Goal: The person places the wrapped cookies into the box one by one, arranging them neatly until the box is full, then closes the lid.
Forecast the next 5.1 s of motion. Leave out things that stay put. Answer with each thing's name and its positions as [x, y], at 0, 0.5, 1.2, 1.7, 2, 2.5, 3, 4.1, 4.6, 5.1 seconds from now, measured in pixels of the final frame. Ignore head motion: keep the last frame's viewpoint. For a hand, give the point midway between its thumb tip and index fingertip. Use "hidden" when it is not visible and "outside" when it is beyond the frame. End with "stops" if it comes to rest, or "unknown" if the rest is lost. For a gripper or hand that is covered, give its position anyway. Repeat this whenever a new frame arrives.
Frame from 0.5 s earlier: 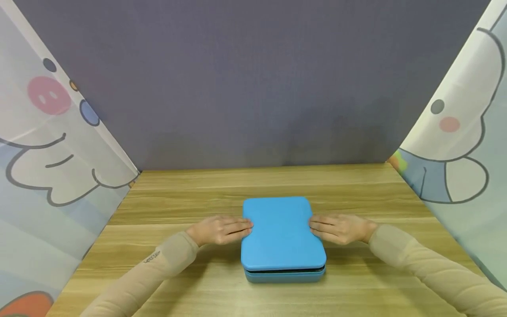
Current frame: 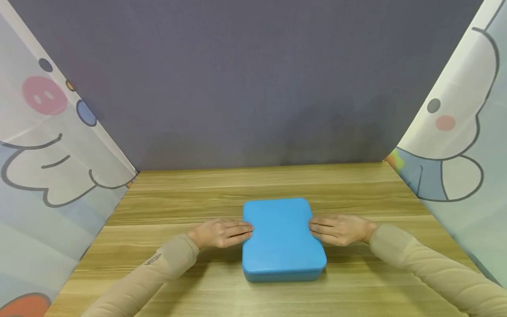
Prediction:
blue square tin lid: [282, 234] [281, 235] [282, 236] [280, 226] [280, 226] [278, 225] [279, 222] [279, 222] [280, 220] [279, 215]
blue square cookie tin base: [283, 276] [283, 276] [284, 278] [281, 265] [282, 265] [281, 266] [281, 262] [281, 261] [281, 259] [281, 253]
left hand: [245, 238] [245, 238] [244, 240] [244, 231] [245, 218] [250, 197] [250, 195] [246, 209] [245, 227] [246, 222]
right hand: [317, 239] [318, 239] [320, 241] [316, 230] [315, 221] [301, 195] [301, 193] [307, 205] [310, 220] [309, 217]

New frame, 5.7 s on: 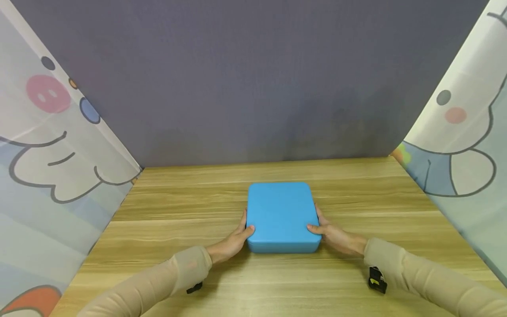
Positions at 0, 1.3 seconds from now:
left hand: [248, 220] [252, 185]
right hand: [314, 216] [309, 184]

